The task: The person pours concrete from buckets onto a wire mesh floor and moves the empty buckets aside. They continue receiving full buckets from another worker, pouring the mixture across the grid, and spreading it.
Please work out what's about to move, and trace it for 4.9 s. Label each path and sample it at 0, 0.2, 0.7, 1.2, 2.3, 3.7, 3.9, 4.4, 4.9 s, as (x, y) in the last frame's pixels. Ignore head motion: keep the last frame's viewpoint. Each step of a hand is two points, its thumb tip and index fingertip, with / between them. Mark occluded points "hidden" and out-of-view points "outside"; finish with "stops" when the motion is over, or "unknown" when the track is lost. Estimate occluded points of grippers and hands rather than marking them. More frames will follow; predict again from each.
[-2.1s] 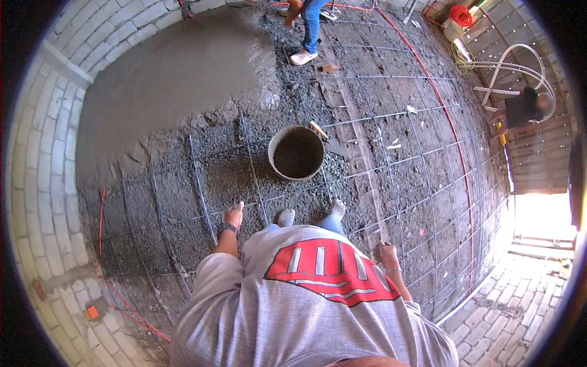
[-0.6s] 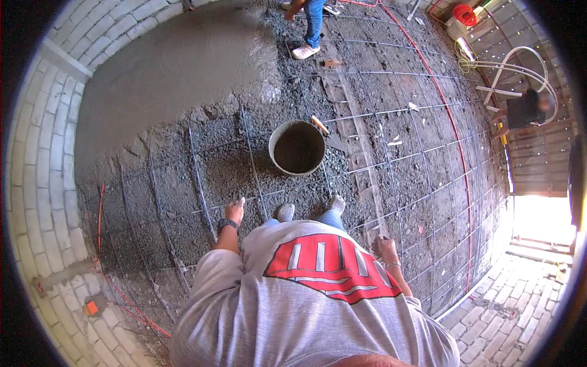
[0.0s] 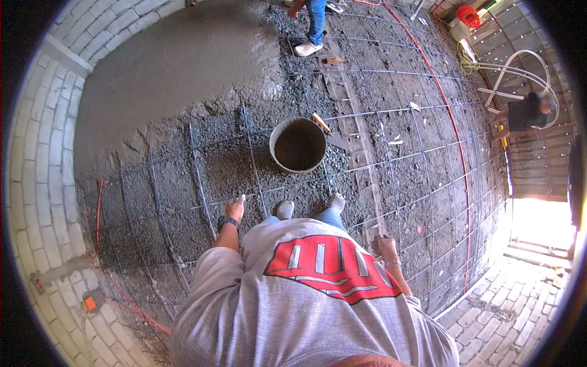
left hand: (244, 195)/(239, 202) (244, 195)/(241, 204) (242, 196)/(241, 202) (241, 195)/(240, 202) (243, 193)/(241, 201) (247, 192)/(244, 197) (249, 191)/(246, 197) (249, 193)/(246, 197) (285, 186)/(278, 191)
right hand: (378, 234)/(376, 238) (378, 234)/(375, 238) (376, 234)/(375, 239) (376, 233)/(374, 238) (376, 233)/(375, 240) (373, 241)/(372, 247) (374, 242)/(373, 247) (376, 241)/(373, 249) (378, 290)/(374, 294)

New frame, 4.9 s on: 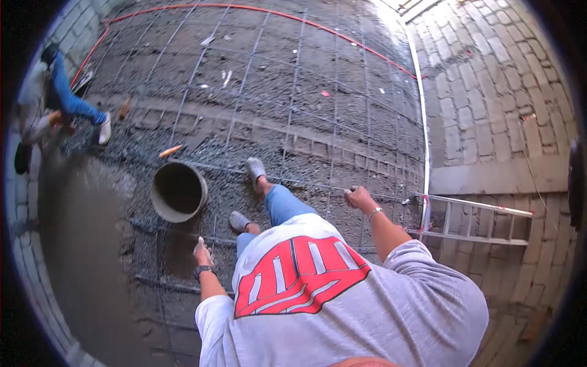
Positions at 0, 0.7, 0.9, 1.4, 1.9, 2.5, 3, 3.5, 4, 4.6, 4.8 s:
white bucket with twisted wire handle: hidden hidden hidden hidden hidden hidden hidden hidden (356, 21) (356, 21) (343, 31)
left hand: (199, 237)/(204, 242) (227, 251)/(228, 258) (242, 233)/(238, 241) (272, 160)/(265, 168) (284, 126)/(307, 124) (225, 259)/(228, 262) (215, 223)/(209, 224) (184, 238)/(183, 241) (187, 201)/(185, 206) (218, 99)/(212, 106) (222, 104)/(216, 113)
right hand: (345, 191)/(348, 196) (360, 141)/(361, 143) (375, 161)/(375, 164) (386, 174)/(384, 177) (377, 156)/(378, 161) (396, 131)/(396, 134) (400, 98)/(400, 101) (403, 77)/(405, 82) (377, 39)/(380, 45) (369, 35)/(378, 42) (362, 34)/(364, 39)

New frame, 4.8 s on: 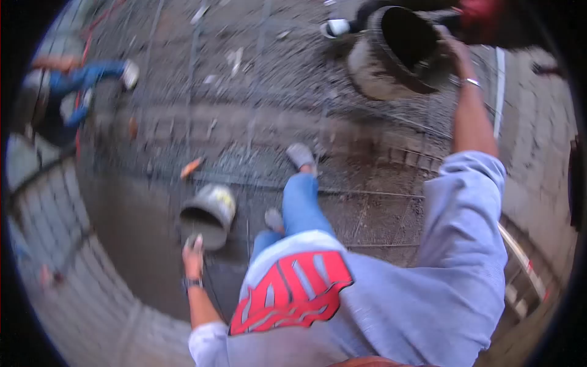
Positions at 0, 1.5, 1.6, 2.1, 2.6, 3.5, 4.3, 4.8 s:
white bucket with twisted wire handle: (399, 53) (192, 216) (199, 215) (212, 216) (215, 217) (224, 201) (182, 200) (144, 188)
left hand: (199, 238)/(199, 237) (242, 300)/(247, 299) (246, 298)/(250, 296) (226, 289)/(230, 287) (224, 299)/(228, 298) (225, 298)/(230, 296) (252, 320)/(257, 319) (297, 322)/(300, 320)
right hand: (443, 32)/(445, 35) (208, 204)/(221, 207) (219, 206)/(231, 209) (224, 210)/(234, 208) (222, 232)/(233, 225) (226, 222)/(236, 216) (148, 217)/(154, 213) (118, 219)/(118, 211)

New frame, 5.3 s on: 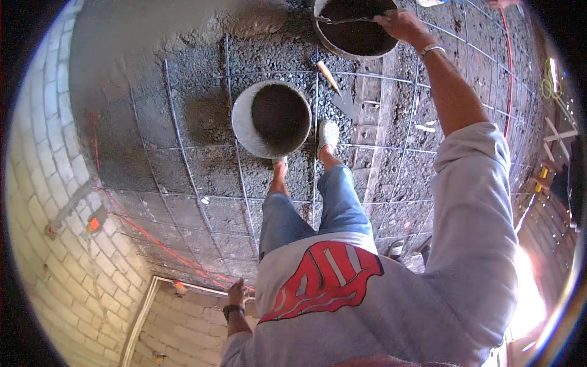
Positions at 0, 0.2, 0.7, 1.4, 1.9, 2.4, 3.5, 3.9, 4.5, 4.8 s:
white bucket with twisted wire handle: (357, 23) (340, 28) stops
left hand: (241, 281)/(243, 282) (223, 259)/(225, 259) (193, 221)/(193, 217) (179, 232)/(180, 226) (186, 273)/(185, 269) (192, 273)/(192, 266) (195, 276)/(197, 275) (197, 281)/(198, 278) (198, 277)/(198, 271) (196, 277)/(198, 276)
right hand: (376, 21)/(385, 21) (389, 44)/(396, 43) (351, 264)/(354, 263) (303, 304)/(304, 300) (286, 295)/(285, 296) (296, 297)/(295, 297) (294, 294)/(294, 293) (289, 301)/(288, 300) (291, 298)/(292, 296) (292, 296)/(292, 294)

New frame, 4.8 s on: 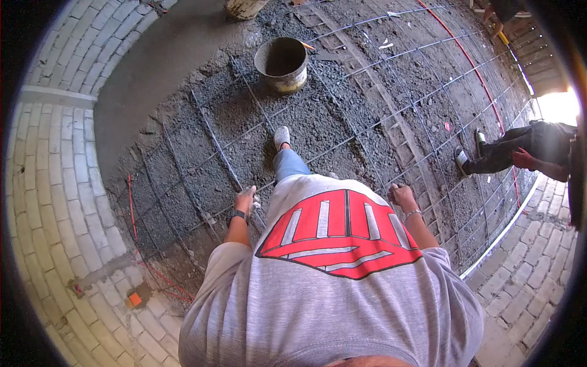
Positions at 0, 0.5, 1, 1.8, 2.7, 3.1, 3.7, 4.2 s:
left hand: (252, 186)/(256, 194) (255, 182)/(255, 190) (255, 188)/(257, 193) (256, 181)/(254, 183) (264, 144)/(262, 151) (265, 99)/(262, 104) (266, 87)/(263, 92) (279, 129)/(277, 139)
right hand: (393, 184)/(392, 190) (391, 178)/(390, 187) (390, 175)/(390, 184) (393, 184)/(393, 193) (401, 179)/(401, 186) (414, 131)/(414, 139) (401, 128)/(400, 137) (403, 200)/(404, 205)

